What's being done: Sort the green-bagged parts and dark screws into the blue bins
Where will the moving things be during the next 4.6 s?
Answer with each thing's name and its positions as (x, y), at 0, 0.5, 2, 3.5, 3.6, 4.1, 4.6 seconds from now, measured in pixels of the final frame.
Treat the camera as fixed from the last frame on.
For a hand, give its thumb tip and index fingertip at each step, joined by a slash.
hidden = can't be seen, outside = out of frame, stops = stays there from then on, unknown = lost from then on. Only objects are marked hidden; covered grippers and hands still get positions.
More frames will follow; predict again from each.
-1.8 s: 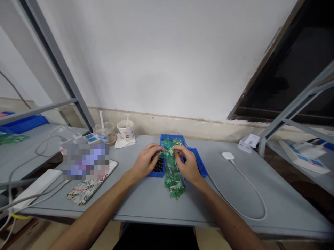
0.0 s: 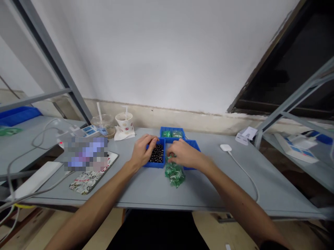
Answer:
small green plastic parts bag: hidden (171, 164) (170, 150) (169, 146) stops
left hand: (156, 139)/(158, 142) (159, 142)/(161, 145) (165, 149)/(165, 149) (163, 146)/(161, 139) (162, 146)/(161, 140) (159, 144)/(163, 142) (164, 146)/(165, 146)
right hand: (168, 161)/(169, 160) (175, 173)/(173, 167) (170, 150)/(168, 149) (174, 146)/(174, 145) (174, 146)/(174, 144) (178, 148)/(171, 143) (175, 147)/(173, 148)

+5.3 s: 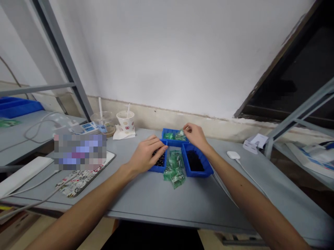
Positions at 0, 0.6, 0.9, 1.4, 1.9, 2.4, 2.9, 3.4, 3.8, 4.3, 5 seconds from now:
small green plastic parts bag: hidden (176, 180) (177, 181) (175, 161) (176, 157) (175, 152) (173, 153) (173, 153) (172, 151) (172, 154) (171, 154)
left hand: (166, 148)/(165, 153) (167, 148)/(164, 154) (167, 149)/(165, 155) (168, 153)/(175, 152) (167, 152)/(172, 152) (171, 154)/(173, 150) (171, 155)/(167, 157) (170, 152)/(168, 153) (170, 153)/(168, 153) (172, 157)/(173, 154) (171, 155)/(171, 155)
right hand: (186, 131)/(184, 131) (173, 169)/(173, 161) (176, 174)/(175, 172) (185, 158)/(180, 164) (184, 152)/(179, 151) (180, 154)/(177, 147) (177, 155)/(176, 157) (177, 153)/(177, 159) (176, 153)/(176, 158) (176, 156)/(174, 159) (173, 157)/(172, 154)

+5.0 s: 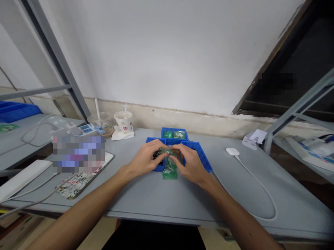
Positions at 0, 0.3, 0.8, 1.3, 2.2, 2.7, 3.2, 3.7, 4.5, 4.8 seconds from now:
small green plastic parts bag: (169, 152) (169, 148) (170, 149) (171, 149) (171, 132) (168, 134) stops
small green plastic parts bag: hidden hidden hidden hidden hidden (174, 157) (174, 157) (173, 151) (170, 149) (170, 149)
left hand: (169, 153)/(169, 153) (167, 150)/(168, 141) (164, 146)/(168, 145) (167, 151)/(169, 149) (164, 147)/(164, 151) (164, 147)/(164, 151) (166, 151)/(167, 152) (166, 149)/(169, 149) (166, 149)/(167, 148) (169, 152)/(161, 156)
right hand: (172, 156)/(170, 152) (174, 152)/(175, 157) (179, 150)/(173, 149) (176, 153)/(173, 151) (174, 127)/(174, 125) (167, 135)/(168, 135) (178, 164)/(173, 160) (180, 148)/(173, 146) (174, 151)/(172, 151) (174, 150)/(175, 152)

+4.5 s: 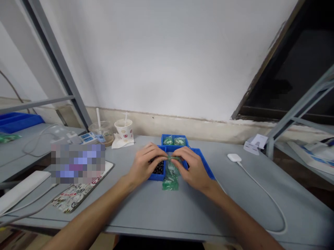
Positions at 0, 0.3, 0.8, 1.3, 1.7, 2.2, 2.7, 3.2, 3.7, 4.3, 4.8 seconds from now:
small green plastic parts bag: (170, 158) (170, 157) (171, 153) (171, 151) (171, 155) (174, 157) (169, 138) (167, 141) stops
small green plastic parts bag: hidden hidden hidden hidden hidden (169, 184) (169, 184) (169, 184) (169, 184) (171, 184) (169, 163)
left hand: (165, 157)/(167, 156) (169, 160)/(161, 165) (166, 157)/(162, 151) (159, 152)/(167, 150) (165, 155)/(167, 154) (167, 158)/(164, 166) (166, 157)/(164, 165) (166, 158)/(164, 166) (166, 158)/(163, 166) (167, 159)/(164, 167) (171, 166)/(173, 161)
right hand: (174, 160)/(172, 159) (174, 159)/(175, 161) (173, 158)/(180, 151) (184, 157)/(174, 155) (178, 157)/(174, 154) (184, 151)/(188, 147) (172, 133)/(172, 131) (169, 138)/(168, 140) (173, 143)/(170, 145) (174, 188)/(178, 180) (175, 163)/(178, 163)

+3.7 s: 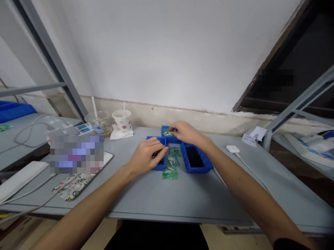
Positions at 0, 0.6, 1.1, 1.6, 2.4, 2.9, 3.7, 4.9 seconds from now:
small green plastic parts bag: (170, 174) (171, 174) (171, 153) (173, 148) (172, 146) (171, 142) (183, 135) (180, 133)
left hand: (167, 149)/(164, 157) (168, 150)/(165, 158) (173, 157)/(174, 151) (169, 151)/(169, 147) (166, 147)/(169, 146) (162, 144)/(166, 144) (163, 147)/(165, 143) (165, 147)/(168, 147)
right hand: (173, 135)/(170, 136) (174, 177)/(178, 170) (176, 153)/(179, 154) (176, 152)/(174, 147) (181, 150)/(178, 149) (183, 149)/(175, 148) (195, 136)/(191, 137) (171, 162)/(170, 157)

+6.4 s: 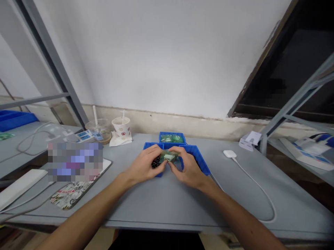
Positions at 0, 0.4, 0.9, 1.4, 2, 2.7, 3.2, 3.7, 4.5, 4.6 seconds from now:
small green plastic parts bag: (169, 157) (168, 157) (168, 152) (169, 152) (169, 148) (169, 149) (169, 151) (171, 150) (166, 139) (166, 139)
left hand: (165, 161)/(164, 162) (166, 160)/(164, 161) (164, 156)/(165, 147) (163, 153)/(167, 152) (159, 149)/(165, 150) (160, 150)/(163, 151) (162, 151)/(165, 151) (160, 150)/(166, 151) stops
right hand: (170, 163)/(168, 151) (171, 161)/(169, 153) (176, 155)/(172, 153) (175, 154)/(172, 155) (179, 153)/(172, 151) (180, 153)/(173, 152) (175, 154)/(174, 154) (181, 150)/(177, 152) (172, 135)/(167, 137) (173, 135)/(168, 136)

